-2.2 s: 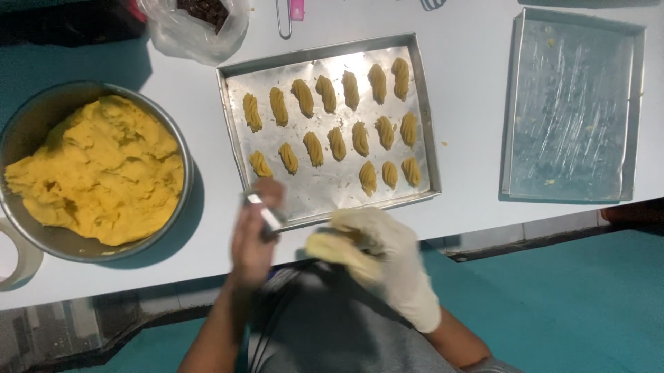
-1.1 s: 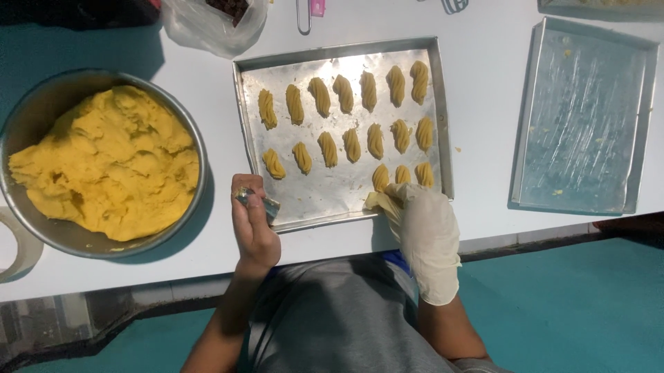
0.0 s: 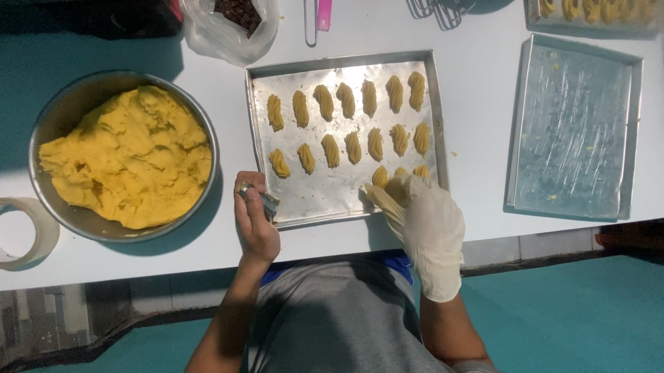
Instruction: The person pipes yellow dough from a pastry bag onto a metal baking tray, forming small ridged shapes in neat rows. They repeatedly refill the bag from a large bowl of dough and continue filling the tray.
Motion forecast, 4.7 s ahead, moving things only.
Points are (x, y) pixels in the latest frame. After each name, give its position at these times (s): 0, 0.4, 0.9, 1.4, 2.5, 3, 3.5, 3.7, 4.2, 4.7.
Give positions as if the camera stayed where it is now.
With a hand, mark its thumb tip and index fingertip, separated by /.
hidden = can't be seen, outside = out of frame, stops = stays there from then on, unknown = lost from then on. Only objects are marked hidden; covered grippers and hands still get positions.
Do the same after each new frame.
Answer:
metal piping nozzle: (260, 200) (261, 200) (263, 199) (268, 192) (281, 92) (277, 104) (353, 161) (359, 173) (362, 177) (368, 175)
left hand: (246, 189)/(264, 196) (246, 189)/(265, 196) (247, 188)/(266, 194) (255, 183)/(272, 190) (286, 84)/(294, 102) (287, 92)/(293, 107) (342, 137)/(359, 145) (349, 154)/(366, 167) (355, 156)/(370, 168) (358, 156)/(375, 168)
right hand: (403, 199)/(401, 192) (395, 181)/(396, 171) (399, 190)/(403, 180) (425, 172)/(446, 150) (413, 37)/(429, 20) (411, 65)/(421, 49) (365, 193)/(380, 154) (381, 191)/(381, 164) (379, 199)/(384, 171) (372, 196)/(388, 174)

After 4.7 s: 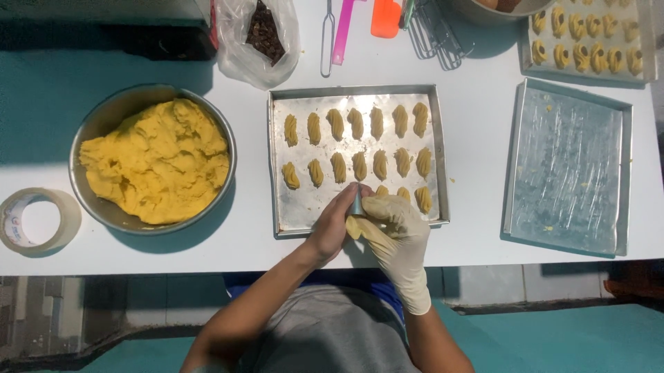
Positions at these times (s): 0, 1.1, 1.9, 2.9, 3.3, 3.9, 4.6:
metal piping nozzle: (357, 203) (360, 203) (365, 207) (379, 202) (379, 203) (383, 207) (367, 213)
small lump of yellow dough: hidden hidden hidden hidden hidden (190, 161) (362, 215)
left hand: (350, 185)/(365, 197) (353, 185)/(371, 197) (367, 214)/(362, 187) (203, 165)/(180, 117) (204, 158)/(181, 138) (199, 157)/(181, 156) (353, 229)/(348, 214)
right hand: (357, 221)/(373, 203) (352, 225)/(373, 207) (360, 217)/(378, 195) (367, 216)/(381, 187) (367, 219)/(380, 189) (371, 219)/(382, 190) (358, 215)/(372, 193)

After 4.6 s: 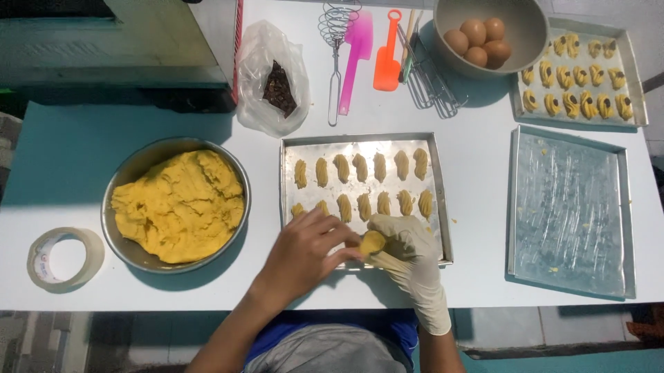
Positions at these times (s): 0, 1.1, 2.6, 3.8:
small lump of yellow dough: (368, 245) (362, 248) (364, 247) (376, 259)
left hand: (359, 258)/(355, 243) (365, 260)/(352, 232) (374, 257)/(358, 227) (371, 256)/(356, 232)
right hand: (364, 244)/(377, 223) (362, 254)/(362, 236) (373, 245)/(387, 227) (380, 262)/(396, 231)

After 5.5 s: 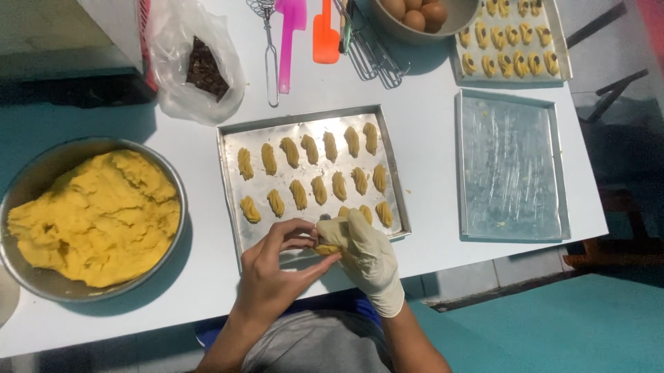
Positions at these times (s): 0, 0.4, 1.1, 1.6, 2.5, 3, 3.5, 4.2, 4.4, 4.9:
metal piping nozzle: (326, 228) (331, 223) (332, 222) (331, 222) (326, 220) (310, 224) (314, 230) (337, 230) (341, 229) (342, 228)
left hand: (337, 263)/(311, 225) (331, 252)/(315, 226) (327, 251)/(318, 238) (327, 243)/(318, 238) (309, 231)/(302, 218) (291, 213)/(331, 213) (299, 210)/(328, 222) (336, 218)/(356, 232) (344, 218)/(362, 230) (334, 215)/(355, 228)
right hand: (338, 230)/(325, 222) (335, 250)/(363, 204) (349, 244)/(359, 206) (338, 241)/(348, 208) (335, 251)/(351, 199) (320, 254)/(331, 216) (319, 254)/(346, 214) (334, 246)/(350, 229) (339, 247)/(354, 229) (335, 252)/(348, 232)

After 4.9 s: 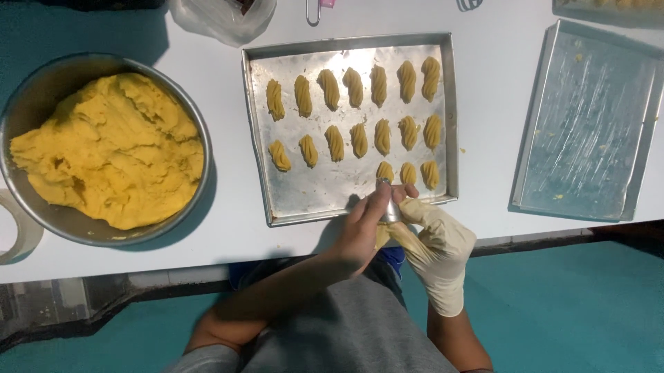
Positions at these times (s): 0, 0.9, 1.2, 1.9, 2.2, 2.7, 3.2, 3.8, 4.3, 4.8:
metal piping nozzle: (387, 202) (388, 204) (389, 204) (385, 206) (384, 208) (392, 209) (373, 204) (358, 197) (361, 193) (376, 192)
left hand: (381, 187)/(403, 204) (381, 184)/(409, 198) (380, 187)/(400, 204) (374, 183)/(394, 203) (370, 185)/(392, 205) (379, 194)/(406, 213) (360, 186)/(382, 202) (343, 173)/(364, 188) (344, 171)/(366, 183) (361, 172)/(380, 183)
right hand: (375, 229)/(393, 206) (385, 228)/(401, 198) (382, 227)/(400, 200) (383, 222)/(404, 192) (381, 225)/(403, 193) (388, 229)/(412, 197) (391, 231)/(417, 198) (412, 220)/(424, 187) (392, 234)/(409, 195) (368, 211)/(390, 175)

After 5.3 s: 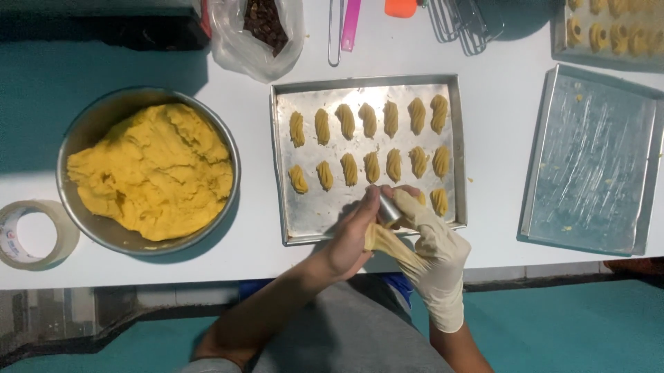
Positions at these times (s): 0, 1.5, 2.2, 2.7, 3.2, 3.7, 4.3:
metal piping nozzle: (386, 209) (347, 222) (352, 209) (353, 208) (367, 219) (369, 225) (372, 228)
left hand: (371, 183)/(400, 193) (338, 198)/(353, 220) (343, 182)/(360, 206) (342, 183)/(359, 205) (390, 230)/(378, 229) (407, 240)/(376, 232) (406, 237)/(379, 233)
right hand: (385, 224)/(400, 210) (445, 227)/(463, 212) (406, 200)/(415, 184) (407, 206)/(412, 191) (432, 210)/(402, 218) (399, 204)/(398, 195) (422, 189)/(414, 193)

